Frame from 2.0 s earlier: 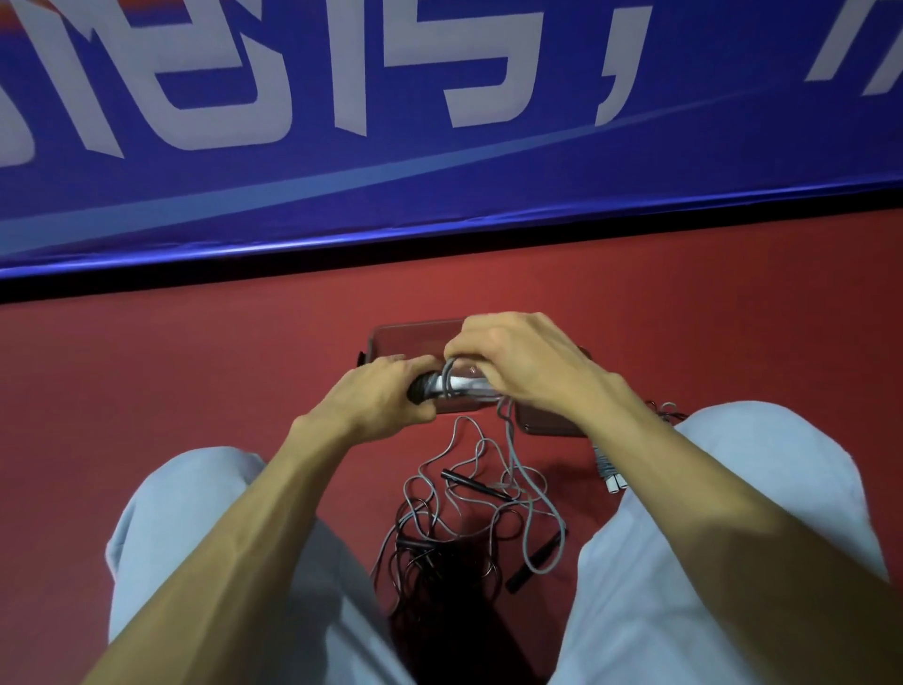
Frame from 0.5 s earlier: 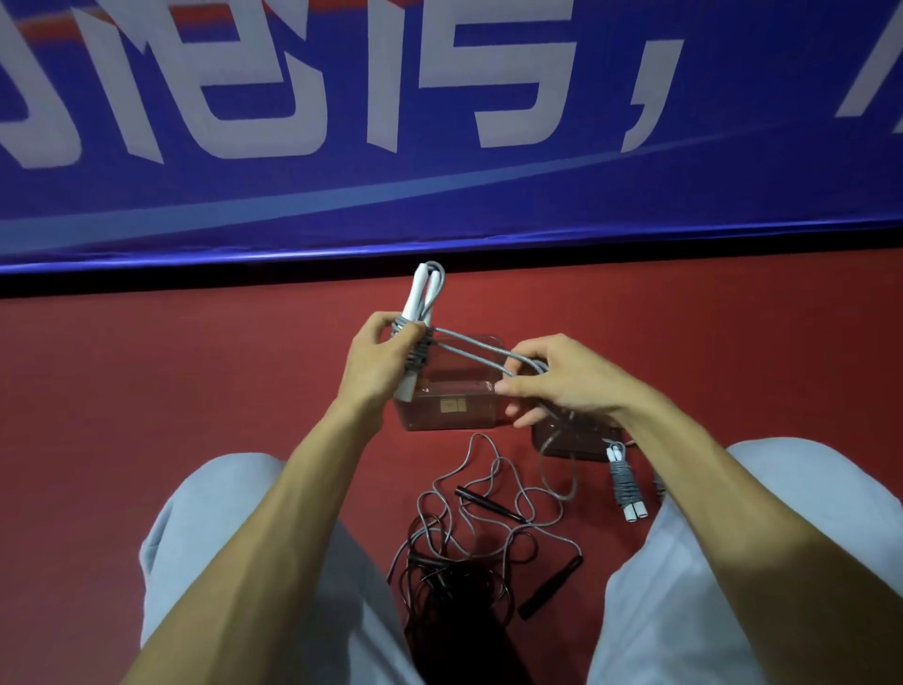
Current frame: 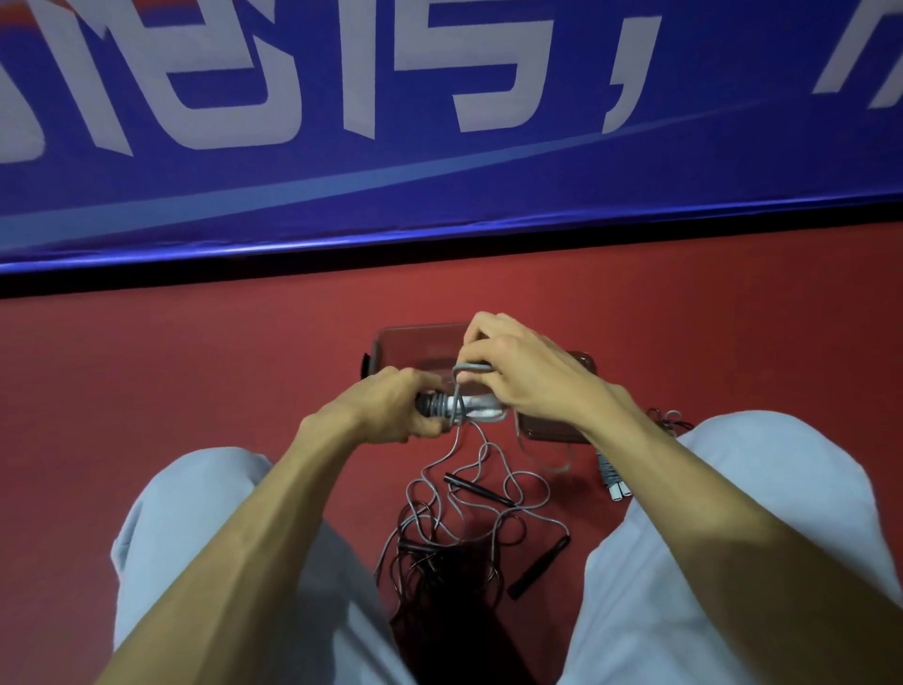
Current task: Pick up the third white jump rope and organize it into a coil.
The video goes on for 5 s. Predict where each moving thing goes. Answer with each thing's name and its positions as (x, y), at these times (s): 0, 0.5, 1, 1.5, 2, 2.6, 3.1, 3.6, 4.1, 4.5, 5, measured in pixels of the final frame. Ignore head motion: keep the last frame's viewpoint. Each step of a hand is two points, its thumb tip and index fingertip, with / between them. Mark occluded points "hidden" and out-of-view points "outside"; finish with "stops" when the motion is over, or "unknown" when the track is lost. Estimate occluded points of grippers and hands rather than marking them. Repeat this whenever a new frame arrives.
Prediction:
white-handled jump rope with gray cord: (454, 407) (472, 396) (414, 331) (380, 316) (450, 388) (466, 392) (422, 342) (402, 344) (471, 393) (472, 386) (427, 348)
left hand: (443, 424)/(451, 411) (498, 407)/(489, 404) (414, 308)/(434, 284) (395, 307)/(387, 304) (450, 406)/(452, 373) (496, 399)/(480, 410) (421, 316)/(442, 293) (411, 318)/(414, 310) (477, 407)/(493, 372) (502, 396)/(496, 372) (430, 322)/(448, 297)
right hand: (457, 371)/(456, 370) (471, 356)/(481, 351) (459, 330)/(489, 377) (463, 369)/(465, 382) (482, 352)/(462, 355) (480, 338)/(477, 344) (466, 317)/(478, 369) (468, 358)/(483, 367) (483, 335)/(476, 340) (486, 331)/(480, 340) (473, 318)/(487, 374)

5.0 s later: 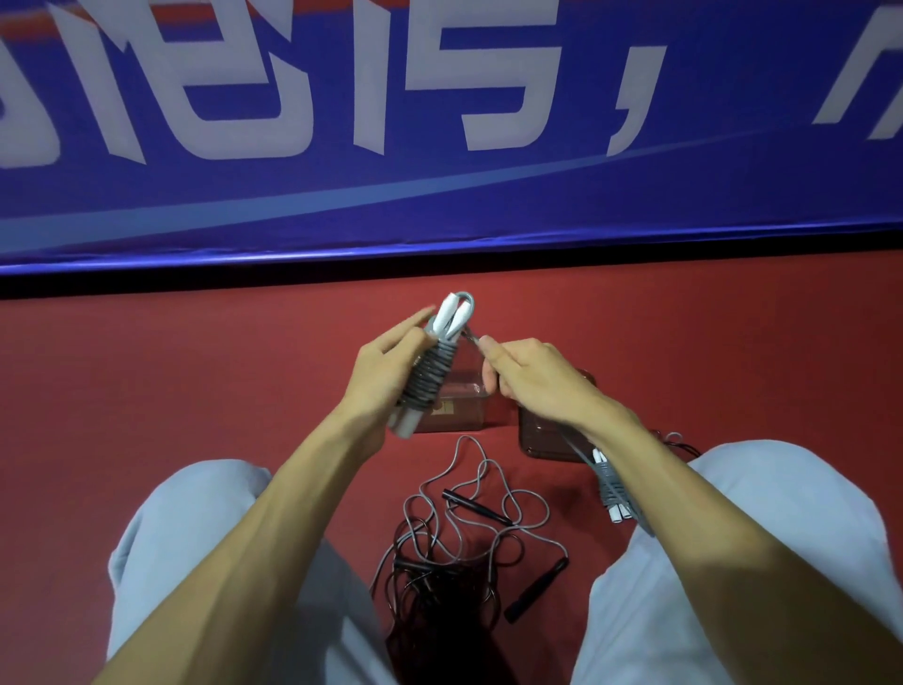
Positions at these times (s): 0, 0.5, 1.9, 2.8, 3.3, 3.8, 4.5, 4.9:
white-handled jump rope with gray cord: (432, 366) (420, 366) (438, 376) (432, 371) (470, 411) (443, 381) (444, 385) (461, 393)
left hand: (436, 340)/(454, 316) (425, 331)/(441, 328) (448, 348)/(456, 309) (450, 382)/(441, 347) (510, 424)/(494, 412) (463, 341)/(467, 328) (460, 331)/(472, 360) (476, 341)/(491, 342)
right hand: (478, 337)/(490, 394) (471, 385)/(492, 401) (498, 339)/(509, 362) (457, 392)/(470, 396) (482, 362)/(483, 369) (478, 348)/(478, 391) (480, 317)/(481, 301) (508, 311)/(509, 293)

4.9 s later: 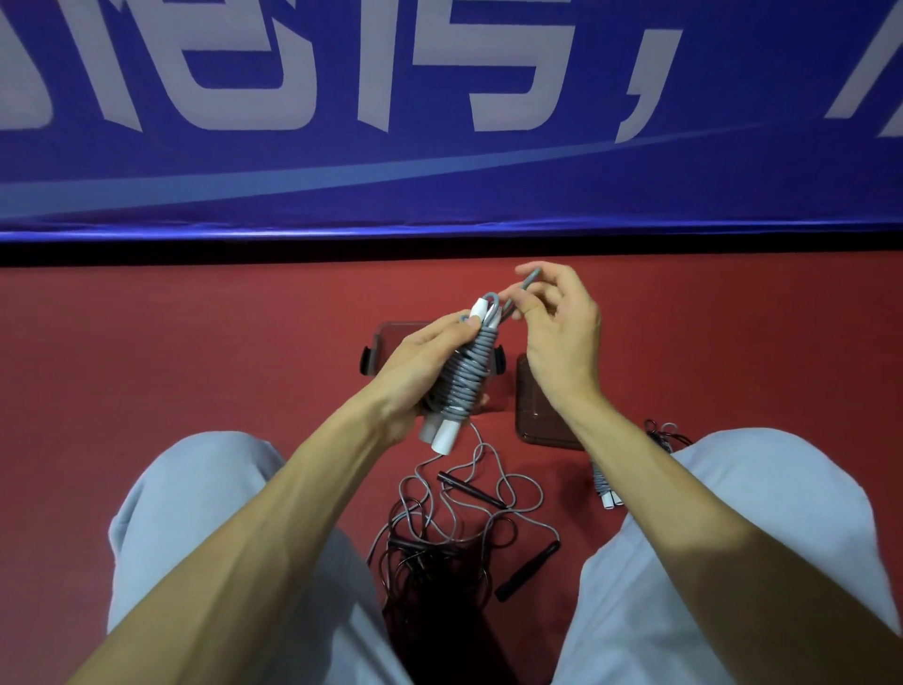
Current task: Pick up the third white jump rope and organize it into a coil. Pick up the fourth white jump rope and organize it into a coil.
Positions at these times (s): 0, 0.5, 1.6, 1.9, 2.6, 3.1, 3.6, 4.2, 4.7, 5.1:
white-handled jump rope with gray cord: (464, 373) (453, 373) (449, 357) (455, 364) (463, 386) (495, 375) (565, 395) (619, 448) stops
left hand: (482, 321)/(497, 323) (470, 319)/(477, 322) (484, 351)/(476, 338) (484, 366)/(471, 346) (484, 340)/(495, 336) (483, 359)/(494, 326) (532, 396)/(538, 375) (546, 454)/(558, 445) (451, 462)/(461, 459) (434, 474)/(452, 467)
right hand: (515, 292)/(518, 274) (497, 316)/(497, 304) (480, 353)/(462, 335) (483, 349)/(484, 355) (521, 305)/(525, 299) (514, 353)/(507, 354) (558, 395)/(562, 386) (615, 457)/(625, 453) (514, 482)/(508, 481) unknown

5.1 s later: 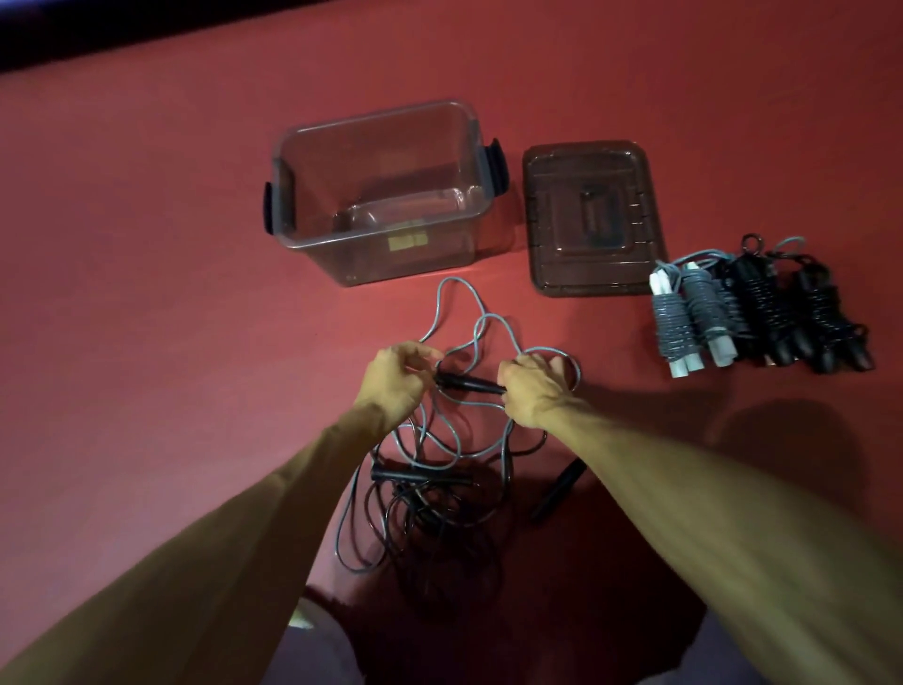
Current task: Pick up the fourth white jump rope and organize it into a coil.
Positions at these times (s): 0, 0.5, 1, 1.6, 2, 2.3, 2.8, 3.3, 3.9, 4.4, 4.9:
black-handled jump rope with gray cord: (470, 384) (434, 260) outside outside (242, 139) outside outside (203, 155) (89, 123) outside (231, 138)
left hand: (418, 382)/(443, 366) (423, 277)/(422, 275) unknown

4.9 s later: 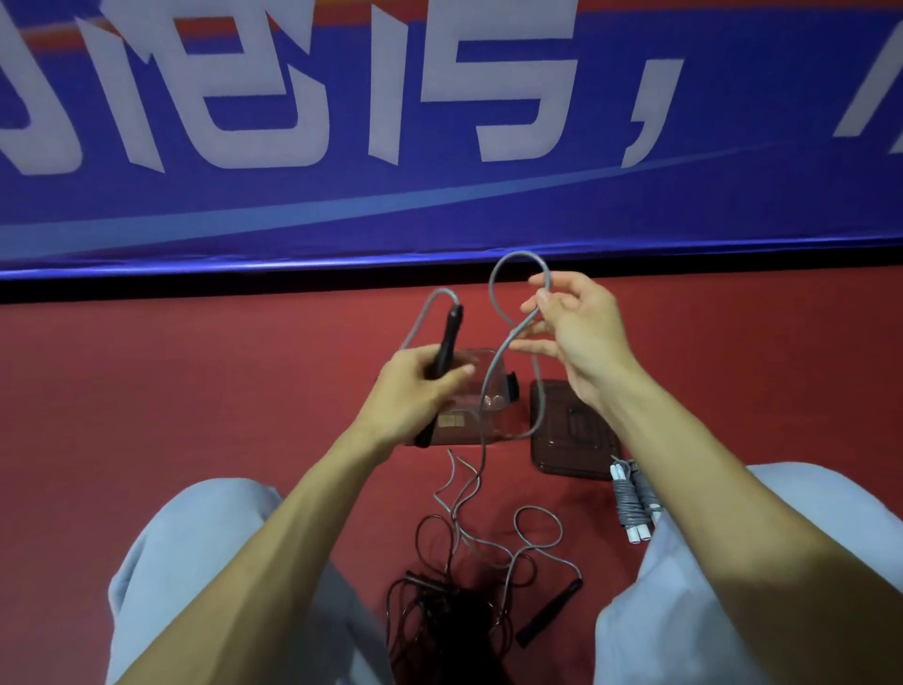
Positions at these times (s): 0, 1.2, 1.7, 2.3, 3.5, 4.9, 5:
black-handled jump rope with gray cord: (442, 367) (384, 347) (446, 366) (421, 361) (468, 390) (414, 370) (439, 383)
left hand: (469, 369)/(476, 366) (389, 304)/(397, 305) (473, 370)/(487, 367) (441, 321)/(447, 322) (504, 397)/(509, 401) (448, 359)/(458, 345) (475, 379)/(492, 367)
right hand: (541, 295)/(529, 285) (467, 379)/(455, 380) (547, 283)/(537, 269) (530, 306)/(523, 293) (542, 284)/(543, 273) (499, 310)/(489, 313) (518, 296)/(509, 297)

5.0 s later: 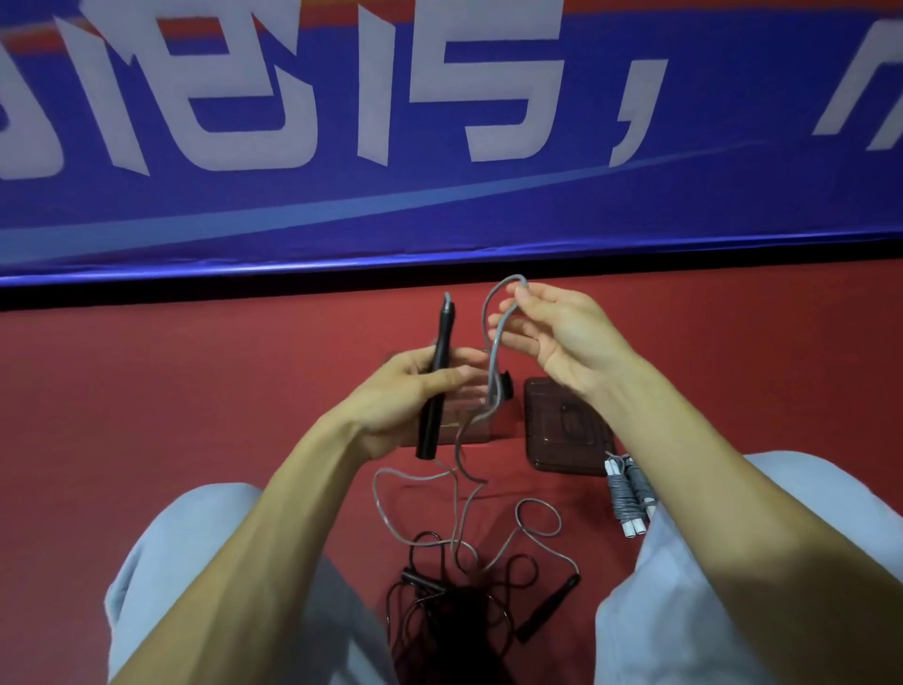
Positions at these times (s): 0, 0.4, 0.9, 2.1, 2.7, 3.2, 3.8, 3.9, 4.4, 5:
black-handled jump rope with gray cord: (436, 381) (450, 378) (396, 346) (454, 383) (390, 347) (417, 363) (435, 377) (423, 365) (383, 352) (425, 360)
left hand: (472, 377)/(488, 365) (486, 368)/(499, 365) (404, 302)/(409, 295) (492, 372)/(495, 374) (393, 296)/(397, 293) (442, 361)/(451, 352) (463, 371)/(472, 367) (451, 351)/(459, 343) (386, 306)/(385, 297) (448, 358)/(452, 338)
right hand: (513, 294)/(504, 295) (537, 290)/(533, 290) (477, 406)/(441, 393) (533, 298)/(535, 284) (469, 427)/(455, 427) (502, 321)/(489, 327) (536, 290)/(524, 301) (523, 299)/(506, 305) (474, 414)/(454, 420) (531, 325)/(508, 311)

